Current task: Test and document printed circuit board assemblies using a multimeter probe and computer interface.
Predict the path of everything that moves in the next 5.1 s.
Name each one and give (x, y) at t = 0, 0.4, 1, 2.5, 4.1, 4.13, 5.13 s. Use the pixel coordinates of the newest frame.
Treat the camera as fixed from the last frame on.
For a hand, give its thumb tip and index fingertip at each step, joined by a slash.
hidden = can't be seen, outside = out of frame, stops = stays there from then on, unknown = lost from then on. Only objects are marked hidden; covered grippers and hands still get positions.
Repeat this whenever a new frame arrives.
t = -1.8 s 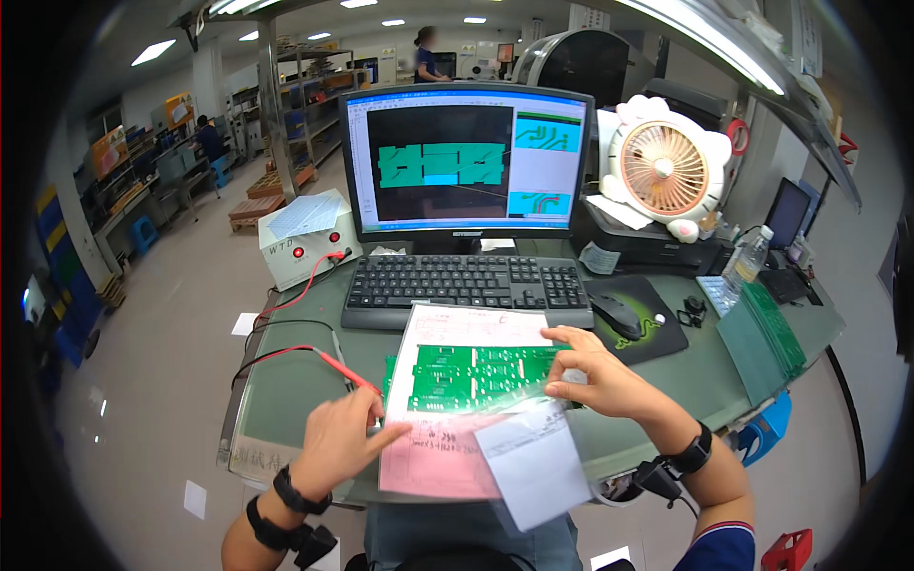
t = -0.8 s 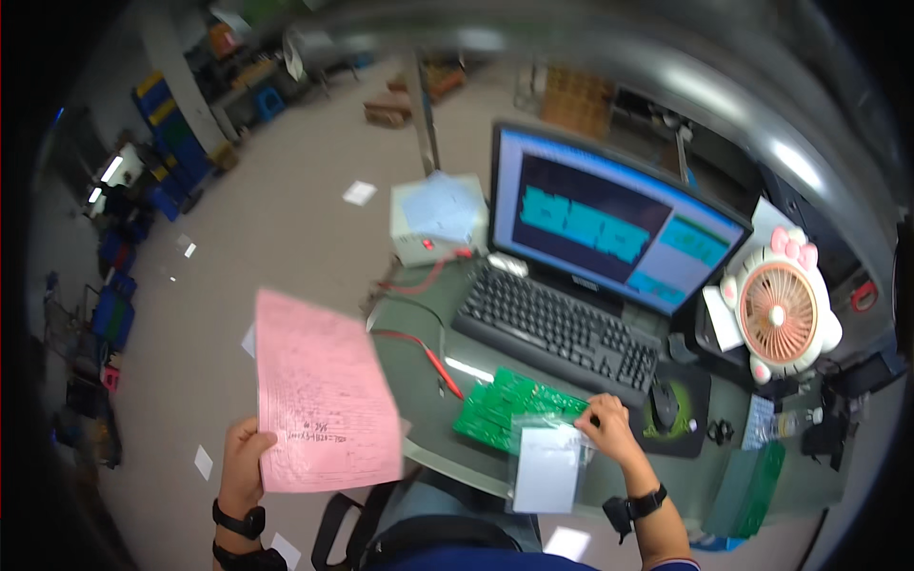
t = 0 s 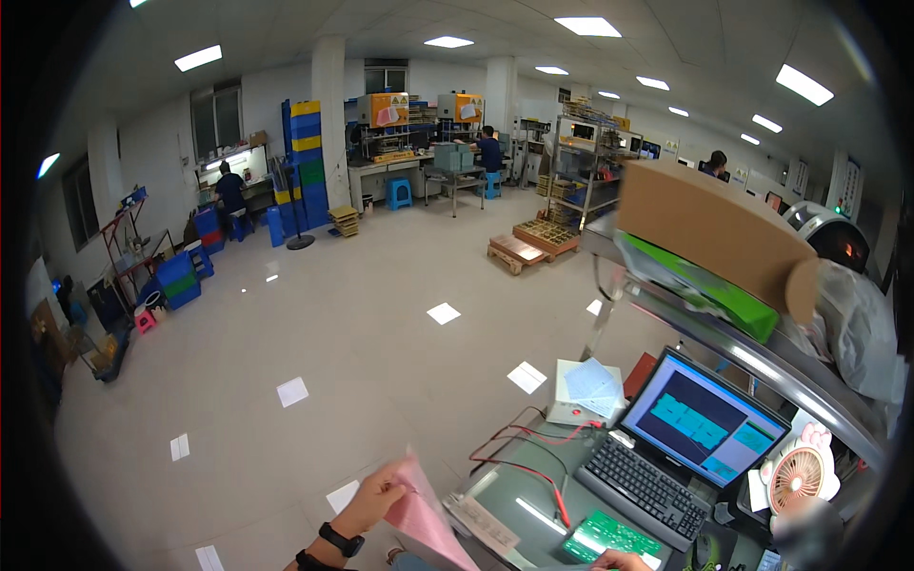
pink paper form: (426, 521) (330, 470) (226, 403) (108, 325) (57, 337) (56, 337) hidden
clear plastic bag with white slip: (453, 529) (344, 461) (256, 381) hidden (65, 338) (64, 337) hidden
left hand: (404, 486)/(412, 464) (338, 457)/(344, 449) (233, 383)/(233, 388) (95, 327)/(94, 326) (59, 338)/(59, 341) (57, 339)/(57, 341) unknown
right hand: (593, 570)/(596, 570) (354, 449)/(360, 447) (252, 358)/(256, 360) (121, 319)/(120, 332) (59, 338)/(61, 343) (58, 336)/(60, 341) unknown

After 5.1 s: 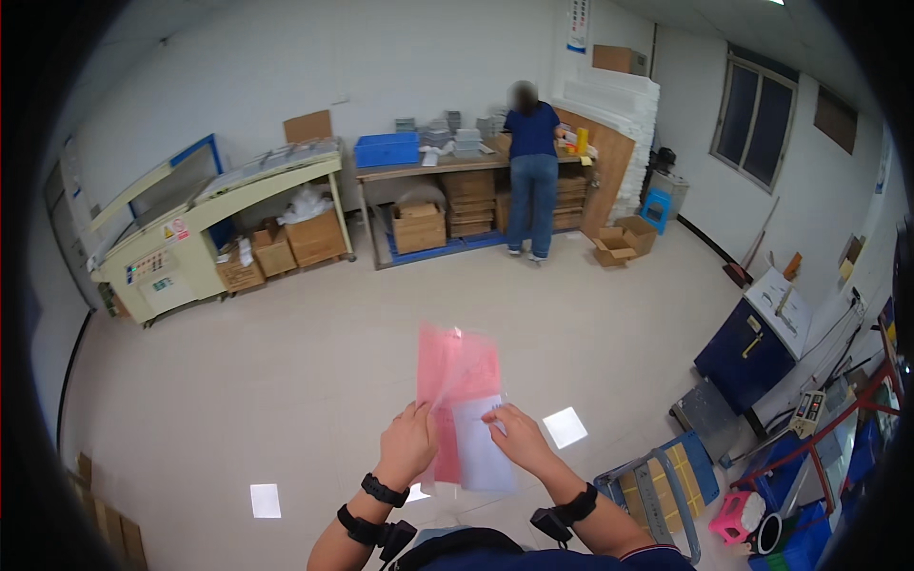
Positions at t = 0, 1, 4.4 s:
pink paper form: (451, 393) (450, 178) hidden
clear plastic bag with white slip: (481, 443) (441, 182) hidden
left hand: (432, 423)/(428, 408) (428, 182)/(422, 174) (349, 322)/(359, 344)
right hand: (494, 429)/(490, 422) (452, 178)/(446, 172) unknown

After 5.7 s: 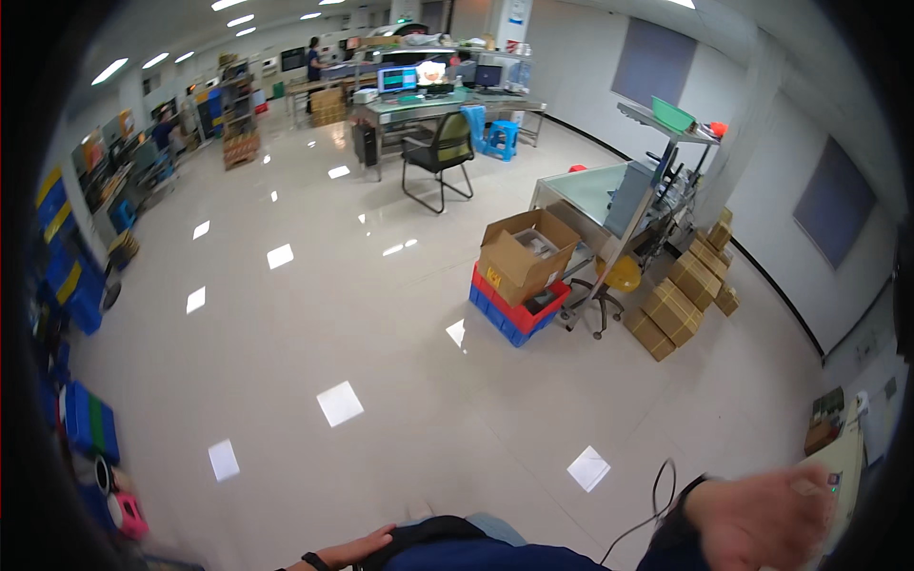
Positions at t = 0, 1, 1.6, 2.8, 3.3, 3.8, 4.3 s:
left hand: (394, 524)/(405, 527) (365, 209)/(370, 223) (357, 168)/(362, 178) (346, 141)/(349, 147) (357, 140)/(358, 144) (385, 146)/(382, 151) (403, 141)/(401, 142)
right hand: (712, 525)/(721, 496) (467, 232)/(465, 240) (441, 172)/(441, 179) (400, 127)/(398, 130) (409, 130)/(412, 136) (423, 128)/(424, 129) (430, 132)/(434, 139)

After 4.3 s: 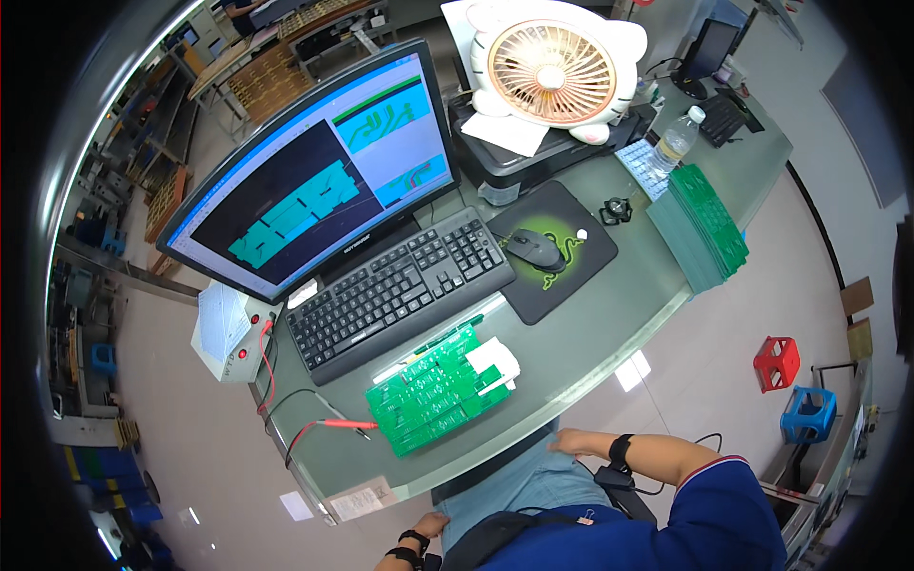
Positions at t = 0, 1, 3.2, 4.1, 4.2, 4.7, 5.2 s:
pair of red and grey test probes: (346, 424) (346, 424) (346, 424) (333, 430) (321, 437) (287, 482) (324, 439)
slim cream craft knife: (414, 357) (414, 357) hidden hidden hidden (422, 352) (421, 334)
left hand: (452, 517)/(447, 524) (444, 498)/(445, 493) (424, 522)/(423, 519) (345, 430)/(335, 431) (327, 439)/(320, 436) (278, 478)/(269, 464) (289, 429)/(313, 449)
right hand: (541, 453)/(552, 447) (599, 466)/(607, 456) (688, 362)/(676, 327) (500, 285)/(497, 281) (485, 300)/(483, 294) (448, 363)/(438, 354) (432, 338)/(429, 326)

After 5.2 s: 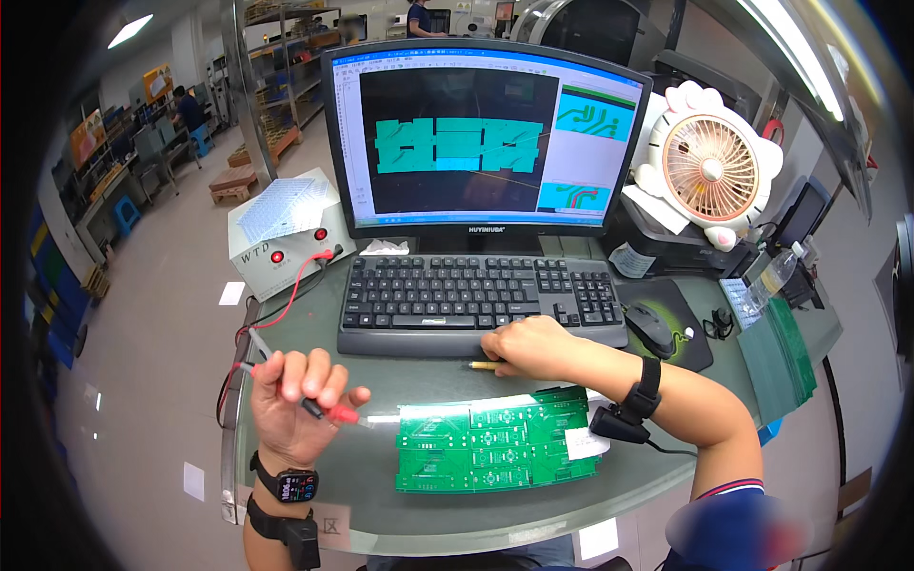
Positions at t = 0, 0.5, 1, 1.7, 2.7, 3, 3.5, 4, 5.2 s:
pair of red and grey test probes: (311, 400) (382, 393) (394, 398) (410, 397) (488, 414) (498, 407) (476, 455) (514, 490) (516, 503)
slim cream craft knife: (488, 365) (623, 320) (591, 423) (670, 328) (641, 341) (646, 346) (697, 255) (614, 234) (629, 248)
green circuit board panel: (493, 443) (493, 443) (492, 443) (510, 437) stops
left hand: (274, 347)/(286, 399) (357, 353)/(411, 350) (373, 358)/(411, 355) (386, 338)/(425, 352) (491, 411)/(491, 411) (486, 410)/(484, 417) (516, 436)/(533, 417) (557, 523)/(574, 448) (562, 510)/(521, 476)
right hand: (503, 373)/(506, 359) (614, 298)/(600, 274) (567, 462)/(569, 415) (652, 312)/(658, 310) (618, 315)/(611, 298) (623, 318)/(627, 310) (668, 206)/(646, 198) (579, 185)/(564, 183) (585, 181)/(574, 178)

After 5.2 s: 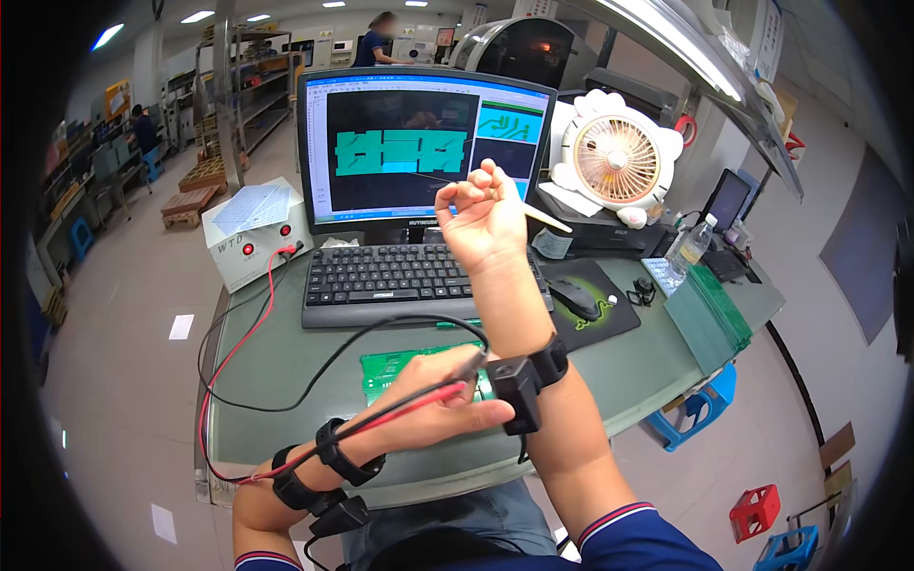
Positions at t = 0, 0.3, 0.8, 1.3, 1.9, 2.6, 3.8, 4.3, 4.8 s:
pair of red and grey test probes: (460, 378) (355, 307) (397, 352) (284, 311) (398, 356) (399, 357) (391, 337) (372, 323) (370, 319)
slim cream craft knife: (531, 211) (603, 231) (577, 283) (586, 284) (571, 256) (542, 271) (569, 281) (583, 282) (605, 307)
left hand: (504, 403)/(466, 387) (386, 283)/(417, 292) (393, 305)/(432, 347) (276, 262)/(295, 281) (433, 362)/(433, 366) (436, 366)/(434, 370) (423, 334)/(435, 345) (382, 307)/(394, 322) (376, 304)/(390, 315)
right hand: (494, 166)/(485, 163) (582, 194)/(574, 193) (560, 253)/(547, 255) (566, 256)/(555, 257) (548, 238)/(544, 242) (528, 256)/(530, 260) (551, 269)/(548, 272) (564, 262)/(558, 264) (587, 280)/(584, 274)

